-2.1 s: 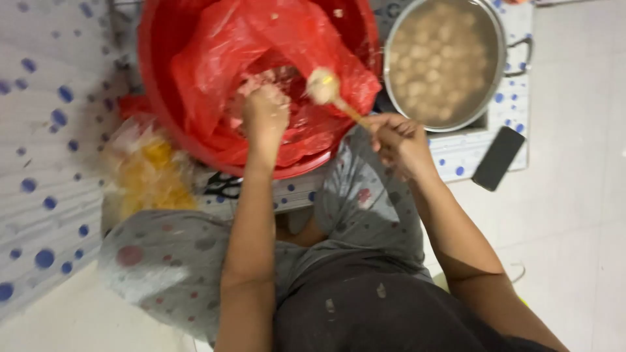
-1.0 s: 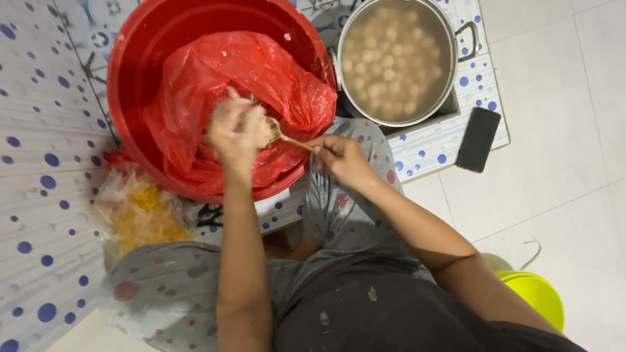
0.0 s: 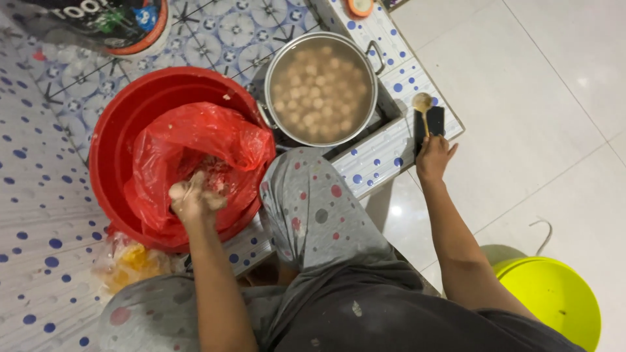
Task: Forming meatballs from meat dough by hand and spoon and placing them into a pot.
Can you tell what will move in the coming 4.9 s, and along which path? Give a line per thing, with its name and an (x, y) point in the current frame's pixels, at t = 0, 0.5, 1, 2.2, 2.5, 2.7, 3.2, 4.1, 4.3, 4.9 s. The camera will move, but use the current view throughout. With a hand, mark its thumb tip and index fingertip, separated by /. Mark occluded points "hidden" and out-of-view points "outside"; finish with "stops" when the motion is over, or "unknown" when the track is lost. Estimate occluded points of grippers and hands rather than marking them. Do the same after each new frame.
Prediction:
gold metal spoon: (424, 117) (398, 114) (260, 169) (250, 173) (253, 172) (253, 170) (183, 153) (208, 180) (268, 133) (289, 79)
lump of pink meat dough: (196, 194) (166, 187) (156, 187) (166, 185) (170, 181) (168, 180) (149, 182) (189, 189) (190, 181) (172, 184)
meatball: hidden hidden hidden hidden hidden (160, 172) (169, 174) (185, 178) (248, 125) hidden
left hand: (205, 174)/(194, 190) (134, 167)/(154, 181) (163, 162)/(148, 184) (186, 162)/(171, 171) (162, 157)/(167, 161) (182, 162)/(174, 163) (161, 166)/(158, 162) (201, 176)/(198, 168) (203, 170)/(202, 170) (185, 164)/(170, 174)
right hand: (426, 136)/(428, 138) (404, 148)/(397, 146) (280, 190)/(279, 196) (271, 192)/(271, 195) (272, 191)/(271, 195) (272, 188)/(270, 193) (218, 168)/(214, 167) (242, 180)/(240, 179) (294, 142)/(293, 144) (310, 99)/(306, 96)

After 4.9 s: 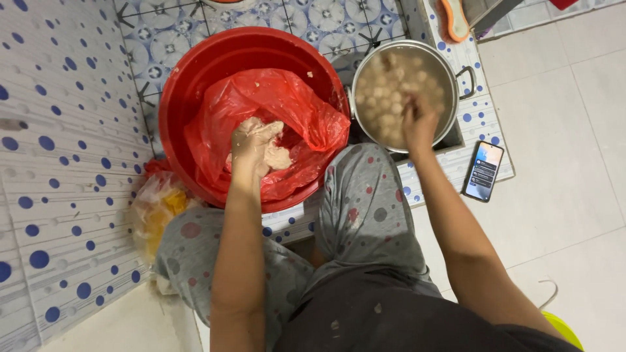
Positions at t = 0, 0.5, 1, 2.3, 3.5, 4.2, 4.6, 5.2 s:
gold metal spoon: (394, 76) (302, 159) (310, 130) (312, 119) (286, 114) (286, 146) (386, 117) (309, 155)
lump of pink meat dough: (262, 140) (259, 129) (243, 133) (250, 144) (238, 139) (253, 151) (262, 141) (255, 135)
meatball: hidden hidden (232, 122) (240, 131) hidden (264, 140) (369, 108) hidden
left hand: (281, 125)/(264, 130) (286, 129)/(278, 120) (256, 115)/(245, 122) (262, 126)/(258, 136) (266, 133)/(253, 123) (269, 145)/(268, 139) (270, 139)/(272, 137) (273, 122)/(265, 124)
right hand: (407, 101)/(403, 97) (329, 161)/(324, 162) (331, 143)/(327, 140) (330, 135)/(326, 130) (320, 134)/(310, 128) (317, 155)/(311, 154) (402, 130)/(398, 128) (339, 161)/(332, 163)

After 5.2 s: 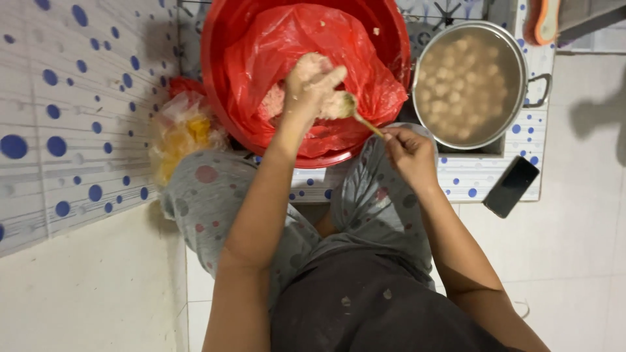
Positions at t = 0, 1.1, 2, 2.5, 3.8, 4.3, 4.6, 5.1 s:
gold metal spoon: (360, 118) (412, 80) (406, 82) (386, 75) (498, 72) (512, 66) (519, 56) (367, 132)
lump of pink meat dough: (318, 78) (310, 77) (304, 87) (310, 78) (306, 88) (309, 86) (317, 83) (339, 93)
meatball: hidden hidden (308, 74) (310, 74) (485, 62) hidden hidden hidden
left hand: (343, 69)/(332, 69) (339, 74)/(329, 73) (334, 78)/(312, 88) (342, 82)/(328, 70) (318, 95)/(316, 96) (309, 92)/(307, 102) (335, 80)/(330, 81) (360, 103)/(362, 96)
right hand: (389, 134)/(381, 134) (431, 111)/(426, 104) (426, 112)/(420, 106) (409, 113)/(403, 102) (501, 93)/(501, 87) (514, 89)/(508, 78) (519, 88)/(510, 86) (391, 140)/(383, 142)

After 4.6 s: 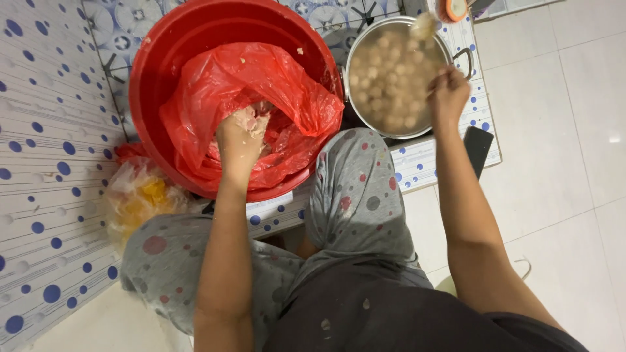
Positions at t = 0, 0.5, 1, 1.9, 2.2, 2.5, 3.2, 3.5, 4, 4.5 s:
gold metal spoon: (431, 44) (306, 159) (300, 152) (295, 148) (294, 150) (296, 152) (264, 131) (266, 139) (358, 88) (366, 71)
lump of pink meat dough: (248, 123) (267, 131) (222, 133) (237, 137) (237, 129) (242, 136) (246, 139) (242, 137) (243, 131) (250, 128)
meatball: hidden hidden hidden (231, 125) (232, 125) (234, 125) (240, 126) (243, 128) (344, 74) hidden
left hand: (264, 116)/(261, 118) (291, 134)/(290, 127) (231, 116)/(220, 114) (260, 124)/(249, 134) (260, 120)/(251, 113) (263, 129)/(258, 132) (270, 134)/(260, 136) (260, 126)/(255, 126) (253, 130)/(252, 127) (265, 121)/(259, 127)
right hand: (442, 73)/(434, 73) (330, 159)/(324, 163) (328, 164)/(319, 161) (318, 166)/(313, 162) (317, 166)/(310, 162) (318, 168)/(311, 164) (305, 159)/(293, 152) (301, 161)/(290, 156) (379, 113)/(374, 119) (384, 97)/(377, 94)

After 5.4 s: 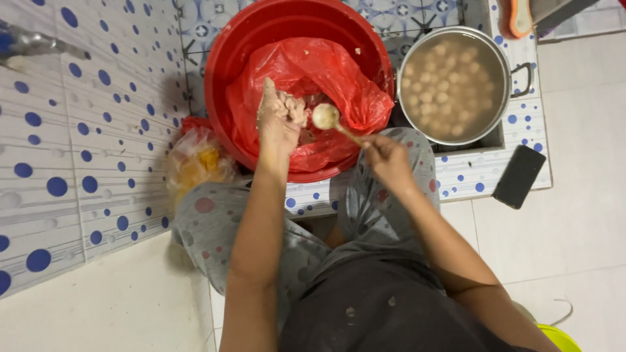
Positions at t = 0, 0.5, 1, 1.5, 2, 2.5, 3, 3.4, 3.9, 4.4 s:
gold metal spoon: (341, 129) (320, 144) (308, 136) (349, 111) (391, 105) (384, 111) (382, 112) (381, 111) (380, 105) (343, 102)
lump of pink meat dough: (288, 110) (280, 117) (290, 118) (284, 113) (306, 113) (306, 115) (303, 106) (303, 107) (308, 114) (308, 112)
left hand: (268, 77)/(284, 102) (268, 92)/(280, 110) (272, 95)/(293, 108) (292, 89)/(290, 98) (329, 106)/(318, 112) (329, 110)/(321, 113) (330, 101)/(320, 95) (318, 96)/(317, 109) (331, 110)/(317, 116) (333, 114)/(320, 101)
right hand: (365, 143)/(358, 141) (341, 160)/(334, 156) (336, 159)/(326, 149) (385, 135)/(369, 126) (405, 133)/(401, 124) (399, 137)/(394, 128) (397, 137)/(392, 129) (396, 136)/(392, 128) (398, 132)/(393, 123) (372, 128)/(363, 120)

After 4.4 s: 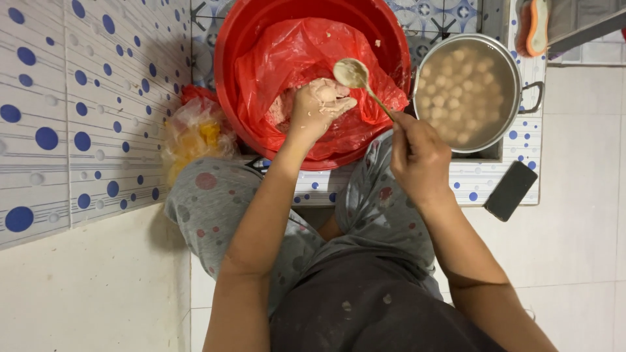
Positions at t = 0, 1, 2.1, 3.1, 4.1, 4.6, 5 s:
gold metal spoon: (371, 93) (457, 127) (429, 123) (425, 118) (419, 111) stops
lump of pink meat dough: (324, 99) (315, 107) (305, 101) (293, 115) (304, 99) (303, 86) (299, 91)
meatball: (326, 93) (448, 109) hidden hidden hidden hidden hidden
left hand: (349, 105)/(338, 88) (324, 114)/(322, 116) (309, 124)/(304, 117) (282, 97)/(279, 92) (313, 120)/(300, 104) (308, 70)/(302, 61) (305, 72)/(307, 79)
right hand: (397, 124)/(390, 115) (463, 151)/(461, 144) (438, 153)/(433, 146) (435, 145)/(431, 140) (429, 140)/(427, 130) stops

